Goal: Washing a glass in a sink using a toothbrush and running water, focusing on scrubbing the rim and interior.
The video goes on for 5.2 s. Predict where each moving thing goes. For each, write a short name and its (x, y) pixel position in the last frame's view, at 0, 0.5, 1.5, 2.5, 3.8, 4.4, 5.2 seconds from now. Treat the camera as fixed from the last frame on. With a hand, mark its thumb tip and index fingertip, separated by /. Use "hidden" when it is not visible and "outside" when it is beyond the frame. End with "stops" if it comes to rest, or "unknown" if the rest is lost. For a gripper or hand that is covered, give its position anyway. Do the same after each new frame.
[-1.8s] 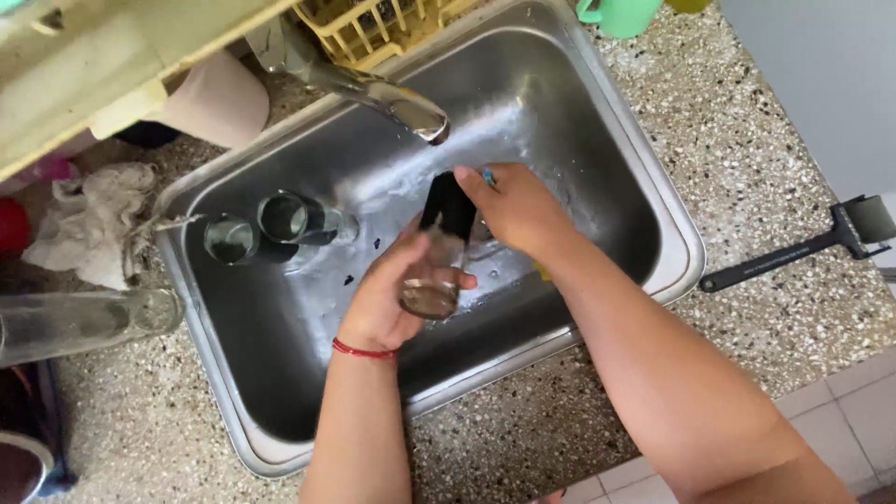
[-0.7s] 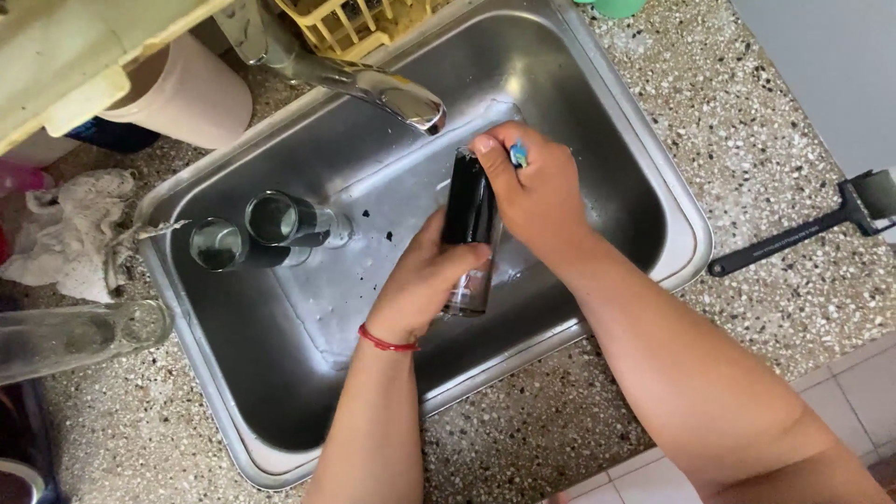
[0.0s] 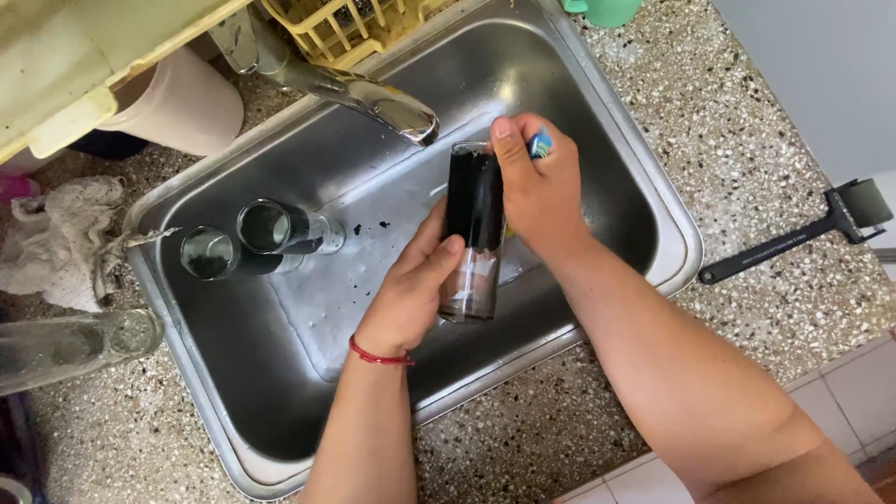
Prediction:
tall clear glass with black coating: (473, 232) (457, 248) (458, 247) (447, 245) (422, 232) stops
yellow and blue toothbrush: (525, 189) (501, 192) (497, 177) (486, 180) (462, 207) (466, 192) (463, 208)
left hand: (463, 231)/(466, 178) (438, 209)/(463, 231) (454, 234)/(451, 188) (408, 196)/(423, 187) (375, 187)/(394, 168) (386, 198)/(396, 182) (381, 198)/(402, 191)
right hand: (501, 116)/(493, 151) (454, 157)/(472, 194) (456, 151)/(449, 156) (443, 162)/(443, 181) (412, 241)/(423, 152) (426, 189)/(432, 163) (402, 247)/(422, 141)

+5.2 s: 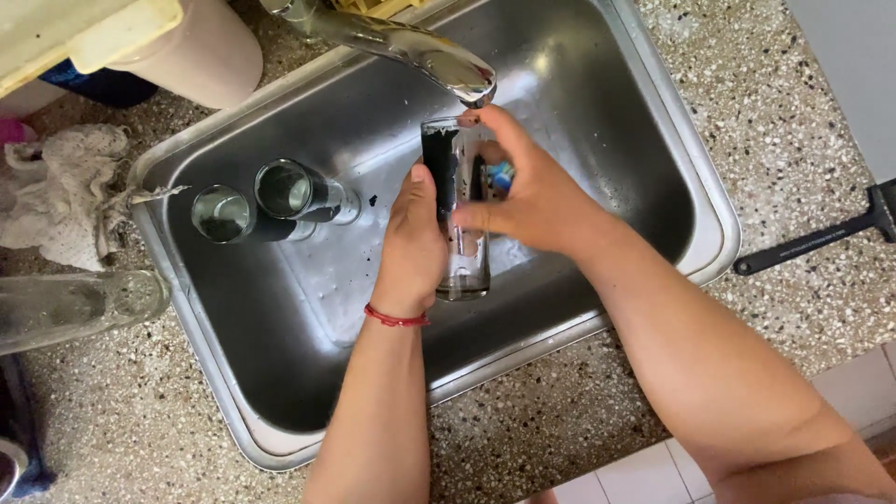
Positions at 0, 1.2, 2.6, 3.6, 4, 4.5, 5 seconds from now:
tall clear glass with black coating: (458, 209) (479, 206) (467, 207) (455, 226) (473, 212) (497, 216) (478, 219)
yellow and blue toothbrush: (501, 182) (529, 204) (507, 182) (489, 202) (508, 179) (547, 225) (525, 217)
left hand: (412, 166)/(429, 161) (481, 194)/(441, 131) (424, 163)/(436, 128) (452, 168)/(448, 176) (446, 173)/(436, 123) (501, 235)/(462, 142) (464, 182)/(445, 135)
right hand: (436, 220)/(460, 108) (493, 117)/(492, 135) (457, 203)/(483, 144) (464, 218)/(463, 176) (460, 197)/(486, 154) (516, 117)/(520, 159) (475, 169)/(489, 159)

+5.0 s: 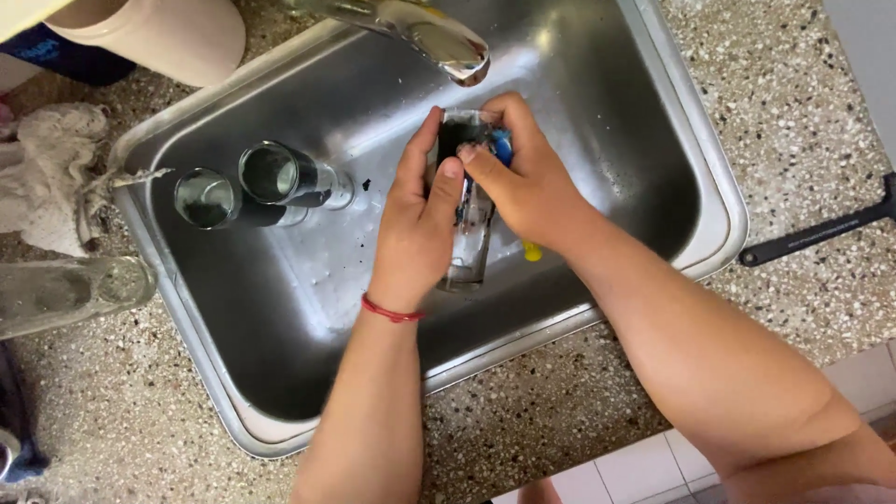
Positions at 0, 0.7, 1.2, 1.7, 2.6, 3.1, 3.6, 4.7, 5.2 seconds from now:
tall clear glass with black coating: (469, 202) (468, 196) (474, 190) (473, 200) (493, 174) (478, 172) (486, 161) (487, 162) (498, 162)
yellow and blue toothbrush: (518, 200) (520, 191) (521, 185) (527, 189) (522, 111) (522, 121) (534, 187) (541, 164) (550, 160)
left hand: (453, 162)/(435, 113) (439, 156)/(433, 105) (445, 162)/(433, 103) (363, 104)/(361, 123) (463, 96)/(483, 110) (447, 95)/(461, 94) (443, 91)/(474, 118) (486, 143)/(489, 90) (493, 161)/(501, 93)
right hand: (466, 149)/(482, 139) (468, 139)/(486, 129) (471, 123)/(499, 136) (464, 128)/(478, 128) (501, 80)/(492, 45) (474, 97)/(509, 141) (499, 70)/(474, 78) (510, 82)/(504, 114) (515, 79)/(508, 112)

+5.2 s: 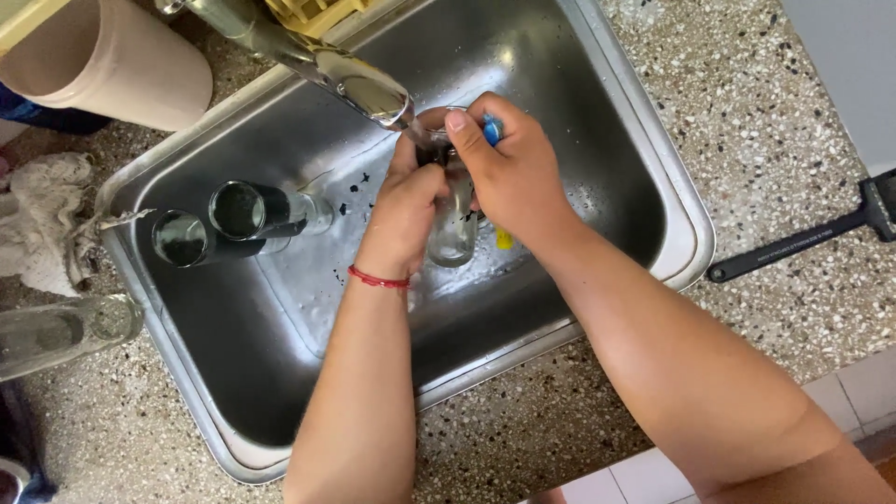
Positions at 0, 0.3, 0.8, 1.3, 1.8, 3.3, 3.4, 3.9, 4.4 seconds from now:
tall clear glass with black coating: (451, 190) (453, 190) (455, 183) (451, 177) (430, 200) (447, 184) (445, 182) stops
yellow and blue toothbrush: (498, 188) (504, 186) (508, 181) (506, 181) (486, 203) (494, 183) stops
left hand: (448, 188)/(454, 120) (440, 199)/(458, 111) (439, 205)/(443, 102) (425, 193)/(420, 138) (399, 175)/(398, 148) (435, 152)/(420, 117) (456, 181)/(423, 108) (458, 183)/(434, 115) (419, 161)/(416, 123)
right hand: (454, 113)/(455, 142) (460, 101)/(476, 144) (468, 90)/(484, 135) (509, 66)/(503, 115) (419, 169)/(436, 118) (445, 112)/(471, 94) (451, 105)/(474, 95) (450, 112)/(467, 110) (451, 102)/(472, 109)

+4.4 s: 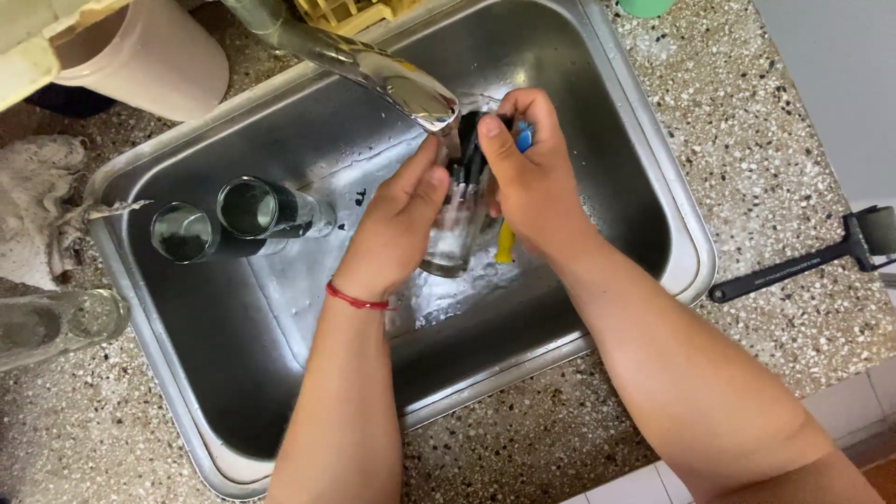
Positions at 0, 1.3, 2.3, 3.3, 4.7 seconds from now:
tall clear glass with black coating: (462, 190) (471, 189) (483, 147) (450, 224) (490, 232)
yellow and blue toothbrush: (512, 199) (524, 198) (500, 229) (507, 236) (569, 277)
left hand: (441, 173)/(434, 136) (447, 177)/(441, 149) (491, 119)/(455, 104) (486, 208)/(441, 187) (390, 123)/(351, 54)
right hand: (484, 118)/(499, 126) (498, 97)/(521, 148) (528, 98)/(492, 128) (459, 166)/(455, 162) (461, 247)/(494, 192)

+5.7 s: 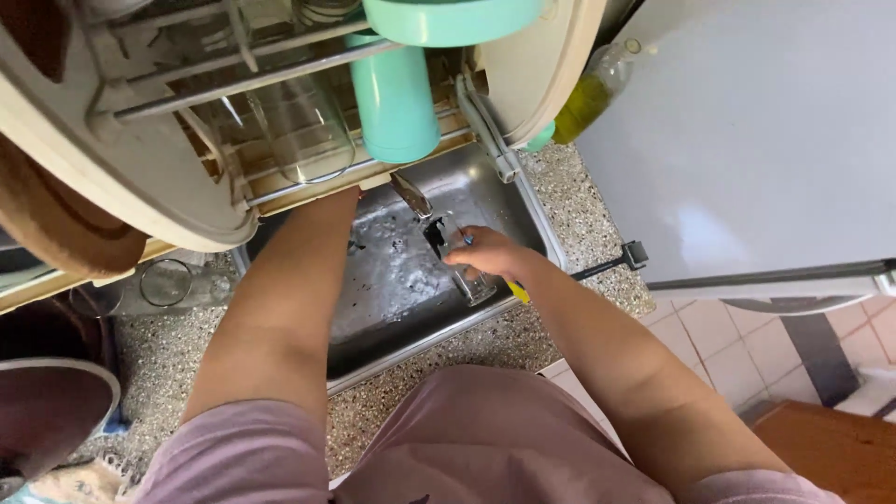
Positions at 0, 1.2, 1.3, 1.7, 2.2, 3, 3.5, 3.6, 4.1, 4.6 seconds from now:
yellow and blue toothbrush: (500, 273) (478, 281) (478, 283) hidden hidden hidden (507, 273) (514, 276) (470, 284) hidden
left hand: (414, 189)/(411, 173) (428, 223)/(425, 213) (426, 227)/(428, 217) (440, 226)/(436, 226) (429, 229)/(428, 237) (422, 231)/(430, 234) (430, 228)/(429, 227) (425, 226)/(427, 225) (427, 218)/(428, 221) (433, 235)/(432, 231)
right hand: (443, 264)/(453, 240) (424, 271)/(445, 243) (420, 266)/(448, 240) (419, 265)/(451, 238) (430, 268)/(457, 231) (436, 268)/(461, 228) (441, 266)/(456, 221) (438, 267)/(455, 222) (420, 264)/(441, 245) (426, 271)/(455, 234)

